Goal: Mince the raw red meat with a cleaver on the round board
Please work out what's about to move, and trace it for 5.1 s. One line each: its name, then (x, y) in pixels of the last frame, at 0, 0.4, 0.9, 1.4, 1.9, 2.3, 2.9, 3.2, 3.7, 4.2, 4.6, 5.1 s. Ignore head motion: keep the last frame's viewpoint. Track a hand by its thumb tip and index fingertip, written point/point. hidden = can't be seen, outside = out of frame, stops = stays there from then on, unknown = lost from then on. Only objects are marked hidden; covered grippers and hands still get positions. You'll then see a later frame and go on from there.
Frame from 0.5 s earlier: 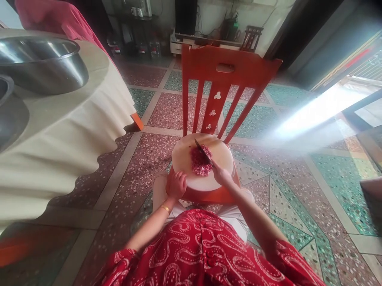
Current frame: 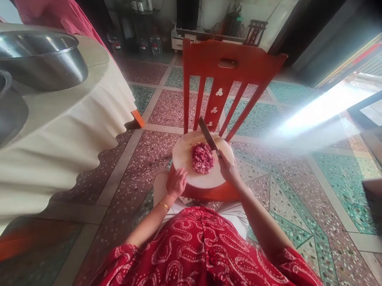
steel cleaver: (208, 136) (209, 141) (213, 146) (211, 141) (212, 145) (217, 139) (216, 142) (216, 145) (200, 165) (205, 166) (211, 151) (206, 147)
left hand: (185, 180)/(188, 174) (185, 180)/(188, 173) (185, 180)/(188, 173) (186, 180)/(188, 173) (186, 179)/(188, 173) (186, 179)/(188, 173) (186, 180)/(188, 173) (186, 180)/(188, 173) (186, 180)/(188, 174) (181, 181)/(182, 177) (189, 177)/(192, 175) (191, 173)/(193, 173)
right hand: (218, 162)/(218, 153) (220, 162)/(220, 153) (222, 164)/(223, 154) (219, 164)/(222, 153) (223, 163)/(224, 154) (225, 165)/(226, 155) (224, 162)/(226, 152) (225, 164)/(226, 154) (223, 191)/(219, 181) (222, 180)/(215, 172) (223, 166)/(219, 162) (214, 164)/(214, 152)

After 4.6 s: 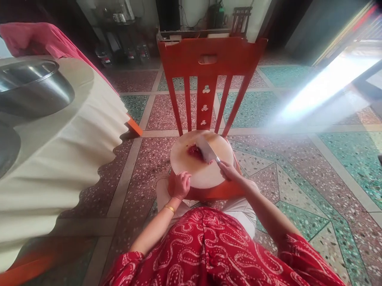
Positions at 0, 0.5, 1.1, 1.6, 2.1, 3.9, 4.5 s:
steel cleaver: (207, 149) (200, 147) (197, 136) (193, 154) hidden (186, 150) (189, 155)
left hand: (189, 179)/(191, 176) (189, 175)/(192, 174) (189, 175)/(192, 175) (200, 167)/(199, 169) unknown
right hand: (220, 163)/(217, 159) (210, 163)/(209, 151) (207, 164)/(207, 152) (202, 181)/(202, 170) (245, 185)/(244, 177) (202, 173)/(199, 161) (204, 178)/(203, 165)

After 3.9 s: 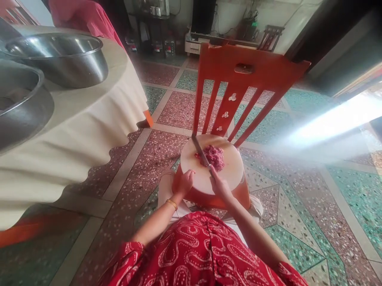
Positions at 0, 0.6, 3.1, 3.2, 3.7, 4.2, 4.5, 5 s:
steel cleaver: (201, 151) (201, 157) (201, 154) (202, 148) (206, 148) (207, 154) (206, 153) (210, 150)
right hand: (212, 178)/(211, 165) (212, 183)/(213, 170) (212, 178)/(210, 165) (212, 176)/(212, 163) (217, 178)/(216, 166) (218, 177)/(217, 165) (217, 174)/(217, 163) (219, 174)/(219, 162)

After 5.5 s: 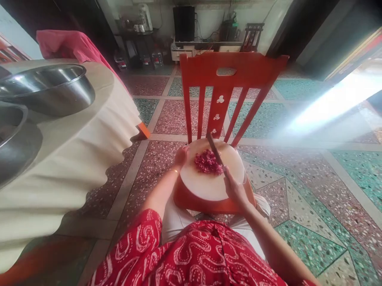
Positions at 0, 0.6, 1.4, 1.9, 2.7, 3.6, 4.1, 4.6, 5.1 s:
steel cleaver: (215, 149) (220, 147) (217, 141) (211, 162) (216, 154) (233, 169) (221, 155) (211, 160) (210, 143)
left hand: (187, 151)/(190, 149) (201, 152)/(204, 151) (197, 178)/(199, 178) stops
right hand: (227, 180)/(226, 168) (231, 177)/(231, 165) (227, 176)/(227, 163) (223, 182)/(220, 169) (226, 178)/(225, 166) (241, 197)/(242, 188) (227, 179)/(229, 171) (221, 175)/(220, 164) (222, 174)/(221, 163)

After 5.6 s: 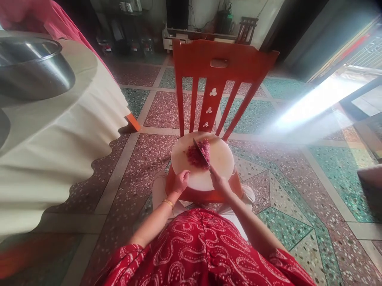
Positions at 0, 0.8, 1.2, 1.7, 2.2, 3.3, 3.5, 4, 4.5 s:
steel cleaver: (202, 152) (203, 153) (203, 153) (218, 144) (205, 156) (203, 138) (202, 150) (196, 139) (193, 161)
right hand: (213, 174)/(212, 163) (214, 172)/(211, 162) (215, 173)/(214, 166) (229, 155)/(226, 159) (229, 166)/(223, 160) (212, 171)/(212, 160) (212, 173)/(210, 163) (210, 174)/(209, 163) (208, 179)/(205, 170)

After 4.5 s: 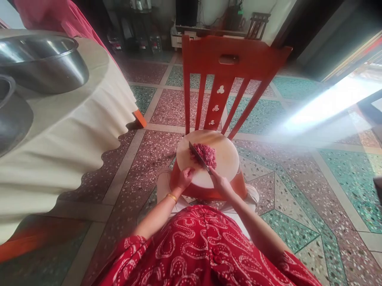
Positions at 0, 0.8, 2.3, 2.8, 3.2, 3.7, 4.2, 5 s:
steel cleaver: (198, 155) (196, 154) (197, 147) (197, 157) (201, 155) (204, 137) (204, 151) hidden
right hand: (211, 174)/(208, 165) (212, 177)/(208, 167) (213, 172)/(210, 162) (214, 175)/(210, 166) (216, 175)/(213, 166) (217, 167)/(216, 157) (215, 168)/(213, 160) unknown

